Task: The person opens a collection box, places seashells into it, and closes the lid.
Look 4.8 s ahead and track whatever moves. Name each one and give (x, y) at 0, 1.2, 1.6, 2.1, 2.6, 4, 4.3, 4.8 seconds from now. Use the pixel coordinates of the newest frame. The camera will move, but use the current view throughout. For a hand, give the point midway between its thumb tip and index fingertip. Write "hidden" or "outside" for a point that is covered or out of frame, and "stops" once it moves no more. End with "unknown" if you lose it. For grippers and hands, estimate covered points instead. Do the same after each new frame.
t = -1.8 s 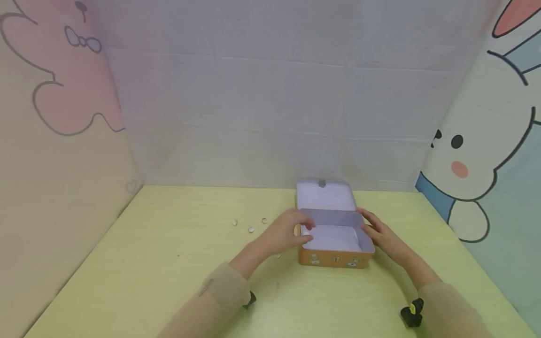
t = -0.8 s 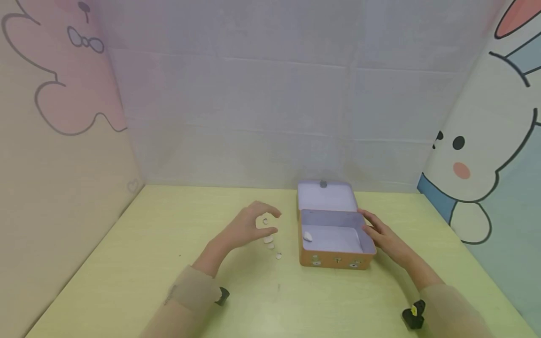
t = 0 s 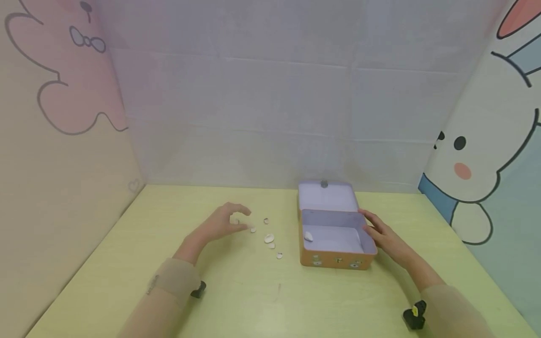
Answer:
small white seashell: (238, 222) (236, 222) (236, 222) (236, 220) (238, 215) (270, 209) (280, 213) (296, 219)
left hand: (247, 221) (235, 221) (235, 224) (235, 221) (238, 216) (269, 210) (280, 212) (295, 219)

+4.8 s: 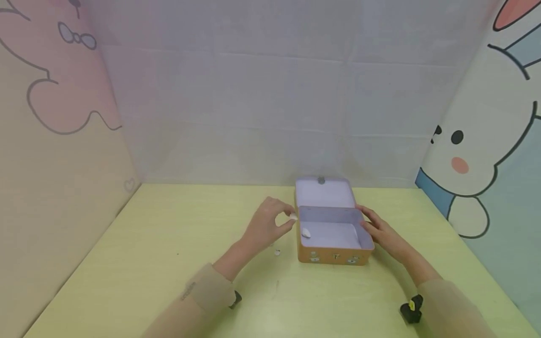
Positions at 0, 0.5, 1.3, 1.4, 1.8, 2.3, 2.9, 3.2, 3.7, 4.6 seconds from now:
small white seashell: (293, 217) (307, 228) (309, 243) stops
left hand: (293, 217) (308, 228) (308, 228) (306, 228) (296, 226) (281, 222) (261, 217) (256, 219) (251, 224) (251, 228)

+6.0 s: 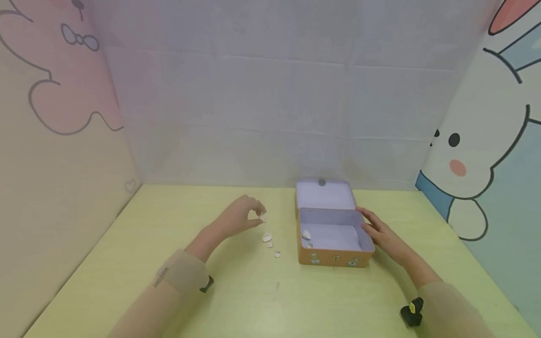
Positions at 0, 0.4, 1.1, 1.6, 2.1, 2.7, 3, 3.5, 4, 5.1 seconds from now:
small white seashell: (263, 217) (272, 216) (292, 220) (304, 225) (310, 234) (303, 240) stops
left hand: (262, 218) (272, 217) (291, 220) (304, 226) (310, 235) (305, 232) (298, 230) (281, 226) (269, 229) (264, 239)

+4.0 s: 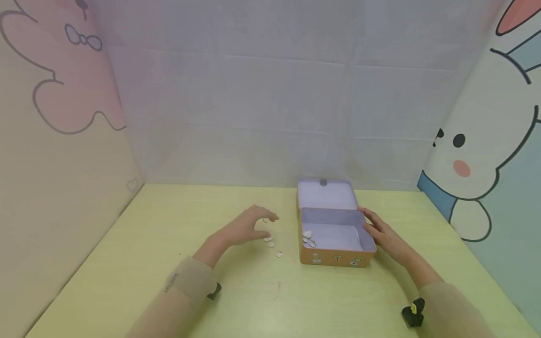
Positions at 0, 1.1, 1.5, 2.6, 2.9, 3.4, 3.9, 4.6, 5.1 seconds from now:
larger white seashell: (269, 238) (269, 236) (269, 236) (275, 225) (278, 222) (290, 218) (302, 217) (317, 228) (320, 229)
left hand: (272, 228) (267, 238) (267, 238) (273, 226) (277, 223) (289, 220) (301, 219) (315, 230) (319, 231)

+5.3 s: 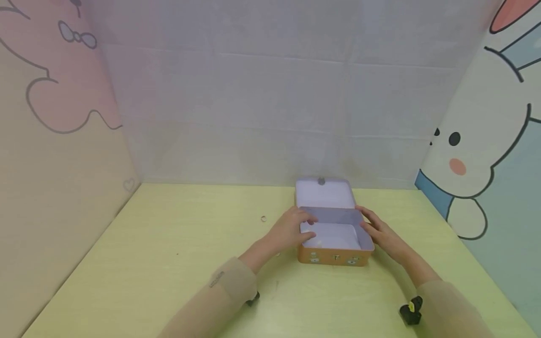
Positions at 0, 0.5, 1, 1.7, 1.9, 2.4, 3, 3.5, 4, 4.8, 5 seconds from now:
larger white seashell: (318, 234) (322, 245) stops
left hand: (314, 228) (303, 221) (285, 213) (271, 209) (268, 210) (264, 214) (263, 218) (262, 219) (263, 218) (267, 213) (270, 214)

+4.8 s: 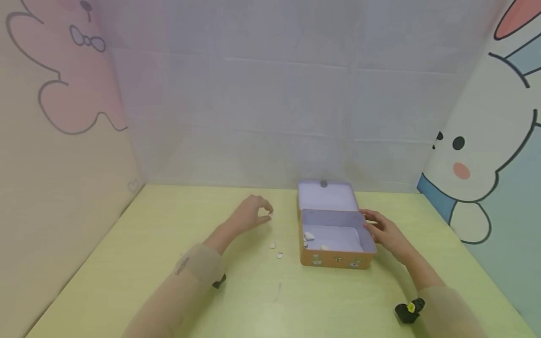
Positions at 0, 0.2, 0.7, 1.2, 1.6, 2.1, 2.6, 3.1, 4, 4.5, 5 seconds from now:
small dark-edged seashell: (270, 213) (274, 214) (284, 215) (300, 216) (313, 223) (320, 228) hidden hidden hidden hidden hidden
left hand: (270, 215) (273, 216) (284, 215) (300, 216) (312, 222) (319, 227) (319, 227) (314, 228) (288, 233) (278, 241) (271, 245)

